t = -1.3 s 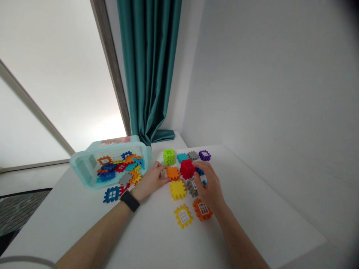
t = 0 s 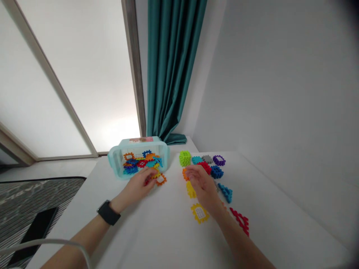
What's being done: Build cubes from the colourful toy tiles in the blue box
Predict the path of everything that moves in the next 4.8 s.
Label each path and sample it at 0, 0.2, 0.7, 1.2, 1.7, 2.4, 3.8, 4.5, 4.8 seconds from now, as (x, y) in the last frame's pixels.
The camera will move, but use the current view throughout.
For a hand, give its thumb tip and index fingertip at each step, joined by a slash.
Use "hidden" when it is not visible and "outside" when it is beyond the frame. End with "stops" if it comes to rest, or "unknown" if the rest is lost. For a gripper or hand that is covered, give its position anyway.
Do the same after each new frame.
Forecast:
lime green window tile: hidden hidden hidden hidden hidden (124, 177) (140, 205) stops
orange frame tile: hidden hidden hidden hidden hidden hidden (137, 185) (142, 191) (143, 191)
left hand: (156, 180)/(159, 177) (143, 183)/(145, 180) (126, 185)/(129, 183) (122, 185)/(127, 186) (122, 185)/(127, 186) (124, 180)/(129, 179) (131, 186)/(134, 185) (140, 199)/(139, 182) (140, 200)/(138, 186)
right hand: (190, 176)/(186, 169) (173, 182)/(169, 173) (150, 194)/(142, 189) (139, 170)/(134, 165) (139, 163)/(137, 161) (139, 171)/(136, 169) (151, 191)/(147, 188) (147, 193)/(147, 194) (148, 196)/(146, 188)

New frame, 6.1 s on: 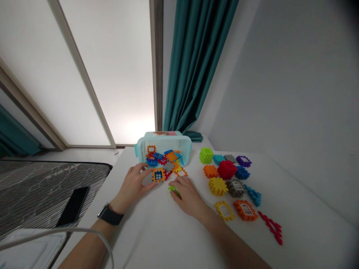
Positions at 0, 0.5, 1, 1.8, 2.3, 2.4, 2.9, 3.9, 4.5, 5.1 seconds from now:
orange frame tile: (159, 176) (159, 175) (159, 175) (159, 175) (162, 176) (160, 175) (159, 175) (160, 176) (164, 178) (170, 183)
white window insert: hidden hidden (171, 190) (179, 180) (177, 178) (174, 184) (170, 198) stops
white window insert: hidden hidden hidden hidden hidden hidden hidden (174, 185) (179, 179) (176, 180)
left hand: (156, 182)/(155, 170) (156, 182)/(155, 170) (157, 182)/(156, 170) (157, 182)/(156, 170) (159, 183)/(158, 170) (158, 182)/(156, 170) (157, 182)/(155, 170) (158, 183)/(158, 171) (162, 186)/(160, 172) (167, 192)/(165, 176)
right hand: (174, 191)/(170, 188) (171, 194)/(174, 187) (172, 194)/(172, 190) (178, 180)/(178, 180) (180, 177)/(177, 174) (177, 183)/(173, 181) (178, 183)/(174, 182) (175, 188)/(173, 185) (178, 177)/(174, 179) (175, 178)/(174, 180)

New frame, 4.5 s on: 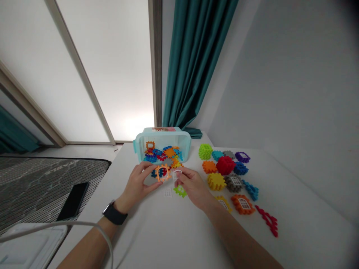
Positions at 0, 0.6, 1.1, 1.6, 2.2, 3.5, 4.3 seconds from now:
orange frame tile: (163, 173) (168, 178) (170, 176) (168, 177) (169, 179) stops
white window insert: (177, 174) (174, 176) (176, 175) (170, 177) (170, 179) stops
left hand: (160, 181)/(158, 168) (165, 187)/(163, 171) (165, 176)/(166, 175) (166, 176)/(164, 176) (169, 179)/(166, 175) (167, 175)/(164, 174) (169, 177)/(167, 174)

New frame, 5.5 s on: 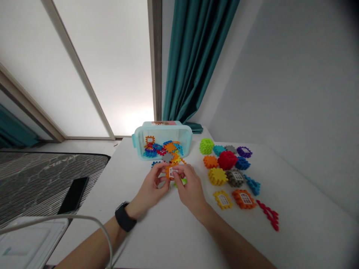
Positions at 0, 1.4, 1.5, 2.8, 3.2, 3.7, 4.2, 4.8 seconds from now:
white window insert: (172, 173) (172, 172) (172, 172) (168, 172) (166, 177) (165, 175) (171, 174) (172, 174)
left hand: (171, 180)/(170, 168) (172, 182)/(168, 167) (172, 182)/(168, 167) (166, 178)/(165, 166) (167, 180)/(167, 168) (170, 181)/(169, 170) (169, 182)/(170, 175) (169, 182)/(172, 173)
right hand: (176, 173)/(172, 171) (177, 170)/(174, 164) (176, 170)/(173, 165) (176, 173)/(173, 163) (168, 179)/(170, 164) (175, 172)/(173, 163) (177, 168)/(174, 167) (172, 174)/(172, 166)

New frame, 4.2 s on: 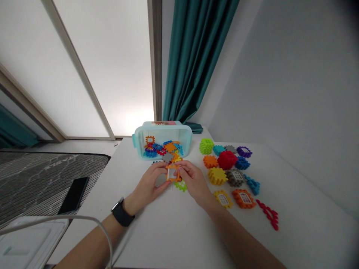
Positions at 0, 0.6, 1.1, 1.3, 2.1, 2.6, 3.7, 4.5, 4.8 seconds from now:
left hand: (169, 182)/(170, 175) (169, 181)/(172, 172) (170, 182)/(170, 170) (168, 180)/(169, 170) (167, 173)/(167, 174) (166, 170)/(169, 173) (168, 175)/(168, 168) (167, 178)/(167, 163) (168, 180)/(166, 164)
right hand: (177, 168)/(174, 167) (172, 173)/(172, 166) (172, 174)/(172, 165) (175, 173)/(173, 164) (176, 172)/(174, 176) (175, 170)/(175, 181) (178, 173)/(171, 170) (174, 178)/(173, 168) (175, 180)/(175, 167)

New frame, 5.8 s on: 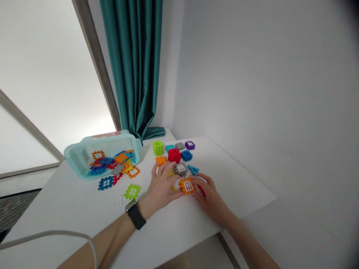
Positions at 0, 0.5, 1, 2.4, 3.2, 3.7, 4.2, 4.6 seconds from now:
blue window tile: (105, 182) (105, 182) (105, 182) (105, 182) (106, 183) (106, 183) (104, 194) (108, 195)
left hand: (182, 194)/(181, 180) (182, 191)/(183, 181) (183, 190)/(182, 181) (182, 191)/(181, 182) (122, 191)/(126, 186) (99, 197)/(106, 188) (101, 202)/(101, 196) (104, 204)/(103, 195)
right hand: (193, 192)/(190, 182) (194, 190)/(191, 179) (193, 190)/(190, 183) (194, 190)/(190, 184) (155, 195)/(145, 190) (123, 198)/(116, 196) (126, 194)/(118, 191) (122, 193)/(113, 189)

